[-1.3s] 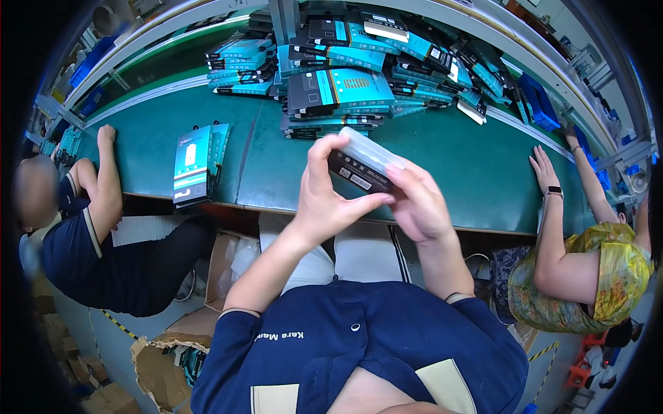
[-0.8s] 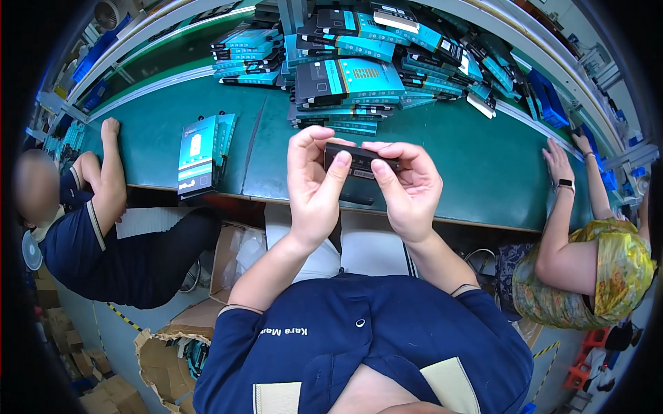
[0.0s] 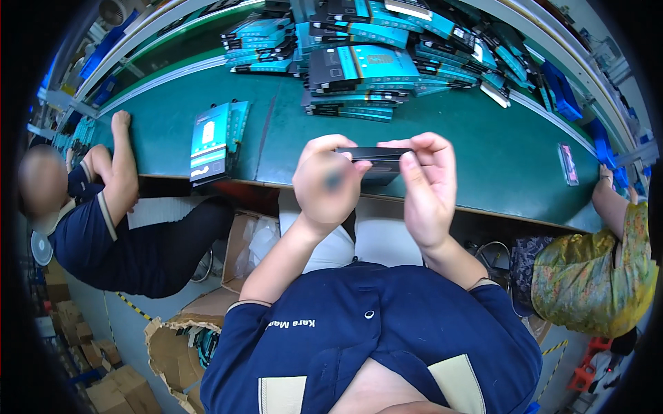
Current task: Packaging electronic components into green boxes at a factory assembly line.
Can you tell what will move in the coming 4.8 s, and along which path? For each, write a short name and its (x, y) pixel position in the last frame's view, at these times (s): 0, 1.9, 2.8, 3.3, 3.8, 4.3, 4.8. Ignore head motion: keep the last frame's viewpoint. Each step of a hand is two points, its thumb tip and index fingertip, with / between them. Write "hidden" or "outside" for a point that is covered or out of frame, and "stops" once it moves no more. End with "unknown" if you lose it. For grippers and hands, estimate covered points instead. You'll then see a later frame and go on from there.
teal and black retail box: (375, 164) (219, 134) (199, 120) (189, 125) stops
teal and black retail box: (363, 65) (363, 65) (374, 65) (370, 116) (359, 178) (381, 182) (389, 170)
clear packet with pink component: (568, 164) (568, 164) (568, 164) (568, 164) (571, 162) (456, 170) hidden
left hand: (370, 165)/(347, 157) (210, 145)/(199, 132) (205, 147)/(182, 103) (256, 152)/(236, 92) (343, 195)/(371, 175) (370, 182)/(377, 152) (387, 192)/(387, 140)
right hand: (410, 157)/(412, 139) (377, 172)/(388, 175) (332, 95)/(328, 76) (351, 181)/(346, 177) (553, 160)/(570, 161) (458, 174)/(476, 161) (425, 190)/(418, 179)

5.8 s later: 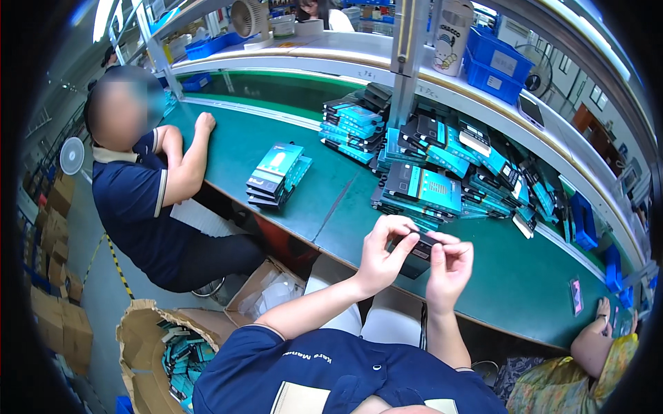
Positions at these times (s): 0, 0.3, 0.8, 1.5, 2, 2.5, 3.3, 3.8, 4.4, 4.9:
teal and black retail box: (416, 249) (395, 259) (268, 170) (272, 164) (272, 164) (272, 164) (272, 164) (272, 164) (272, 164) hidden
teal and black retail box: (423, 187) (423, 187) (421, 187) (412, 266) (420, 281) (440, 283) (446, 284) (482, 262) (489, 269) (312, 173)
clear packet with pink component: (576, 295) (576, 295) (576, 295) (576, 295) (576, 295) (572, 280) (477, 298) hidden hidden hidden
left hand: (416, 238)/(409, 232) (374, 237)/(375, 220) (272, 161)/(258, 149) (393, 264)/(414, 247) (434, 285)/(436, 256) (417, 304)/(440, 261) (410, 295)/(433, 260) (436, 267)/(420, 229) (410, 233)/(405, 228) (269, 176)/(268, 157)
right hand: (433, 249)/(446, 248) (391, 285)/(404, 291) (422, 215)/(428, 193) (434, 258)/(428, 249) (553, 294)/(564, 289) (546, 287)/(562, 288) (445, 316)/(453, 293) (444, 254)/(438, 236) (419, 257)/(438, 254) (388, 278)/(394, 272)

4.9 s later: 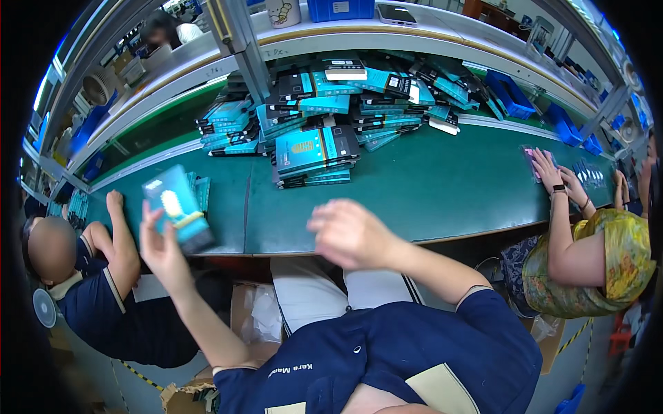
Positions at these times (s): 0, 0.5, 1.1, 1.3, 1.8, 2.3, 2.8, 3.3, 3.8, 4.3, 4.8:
teal and black retail box: (316, 148) (307, 161) (339, 229) (346, 221) (337, 223) (338, 226) (335, 202) (336, 203) (272, 227) (221, 220) (221, 220)
teal and black retail box: hidden hidden (313, 155) (313, 155) (313, 155) (313, 155) (313, 155) (313, 155) (313, 155) (312, 161) (353, 229)
clear packet with pink component: (535, 162) (535, 162) (453, 167) (414, 196) (389, 214) (383, 224) hidden hidden hidden hidden hidden
left hand: (172, 223)/(161, 208) (220, 215)/(208, 194) (332, 231)/(332, 203) (353, 239)/(345, 197) (351, 246)/(343, 201) (352, 252)/(342, 210) (363, 215)/(318, 187) (313, 193)/(303, 187) (263, 232)/(246, 209) (274, 218)/(251, 191) (337, 250)/(339, 229)
right hand: (324, 248)/(325, 240) (340, 178)/(327, 164) (444, 187)/(458, 174) (415, 220)/(429, 207) (394, 236)/(394, 213) (392, 250)/(394, 234) (359, 196)/(339, 182) (345, 190)/(351, 183) (318, 265)/(329, 261) (357, 174)/(346, 162) (488, 171)/(499, 159)

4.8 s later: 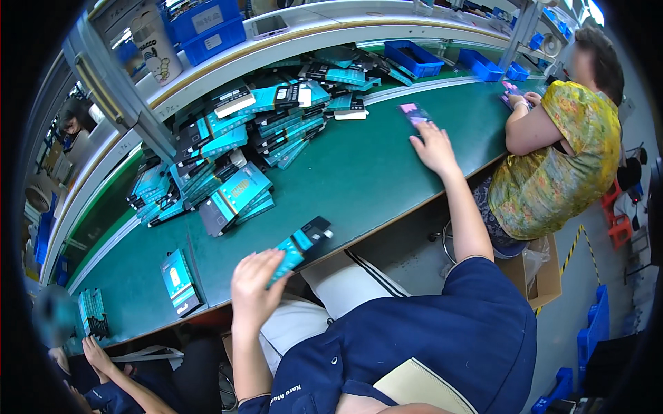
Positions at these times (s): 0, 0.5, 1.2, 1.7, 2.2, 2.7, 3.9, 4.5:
teal and black retail box: (295, 248) (284, 240) (273, 242) (279, 237) (251, 238) (255, 243) (146, 282) (142, 276)
clear packet with pink component: (417, 119) (337, 195) (329, 233) hidden hidden hidden hidden hidden
left hand: (287, 274)/(279, 254) (294, 261)/(279, 224) (283, 263)/(266, 223) (292, 259)/(264, 215) (223, 238)/(215, 232) (228, 249)/(222, 245) (158, 289)/(134, 293) (150, 271)/(130, 272)
right hand: (412, 139)/(419, 123) (341, 223)/(342, 203) (328, 250)/(324, 232) (310, 239)/(294, 227) (258, 230)/(252, 227) (257, 249)/(265, 228) (292, 249)/(296, 237) (292, 238)/(296, 230)

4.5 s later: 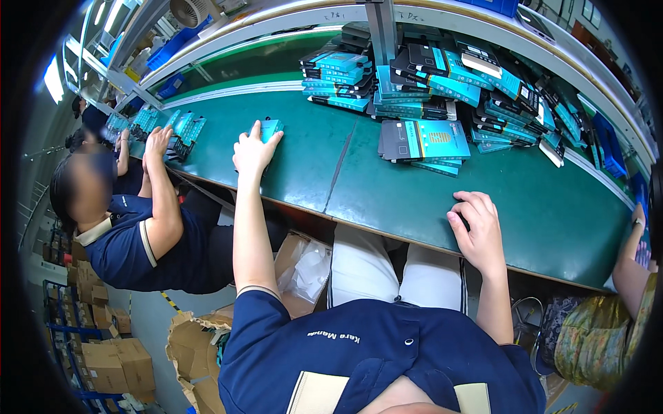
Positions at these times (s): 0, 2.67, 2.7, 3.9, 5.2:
teal and black retail box: (265, 134) (257, 148) stops
teal and black retail box: (425, 140) (422, 139) (421, 141) (447, 226) (468, 205)
clear packet with pink component: hidden (609, 300) (609, 300) (523, 243) hidden
left hand: (281, 136)/(257, 123) (362, 245)/(322, 209) (382, 224)/(344, 193) (457, 255)/(464, 207) (457, 199)/(448, 197)
right hand: (451, 217)/(458, 213) (427, 164)/(418, 142) (431, 165)/(420, 146) (523, 249)/(536, 246) (465, 213)/(489, 209)

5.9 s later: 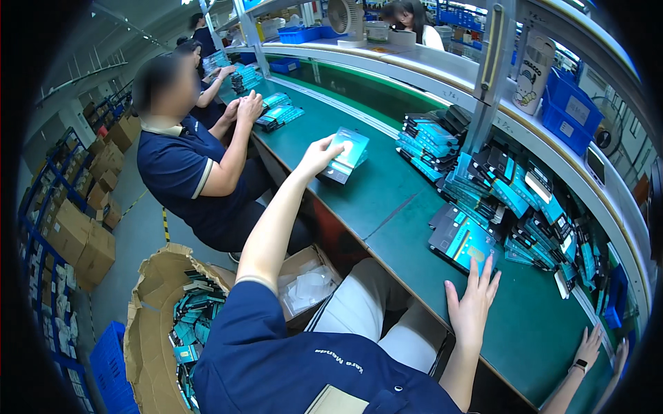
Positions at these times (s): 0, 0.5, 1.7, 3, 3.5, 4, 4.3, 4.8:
teal and black retail box: (463, 240) (435, 249) (437, 272) (476, 268) (461, 279) (443, 284) (352, 162) (350, 160)
teal and black retail box: hidden (464, 232) (464, 232) (464, 232) (464, 232) (464, 232) (464, 232) (450, 295)
clear packet with pink component: hidden (583, 355) (541, 335) hidden hidden hidden hidden hidden
left hand: (347, 153)/(345, 143) (443, 296)/(450, 265) (425, 291)/(443, 260) (470, 307)/(478, 250) (463, 266)/(461, 248) (435, 246)/(433, 231) (349, 165)/(347, 150) (417, 323)/(453, 297)
right hand: (455, 284)/(474, 265) (454, 319)/(461, 308) (533, 351)/(547, 347) (496, 296)/(502, 267) (482, 282)/(493, 278) (431, 296)/(448, 304) (441, 278)/(465, 256) (530, 328)/(546, 318)

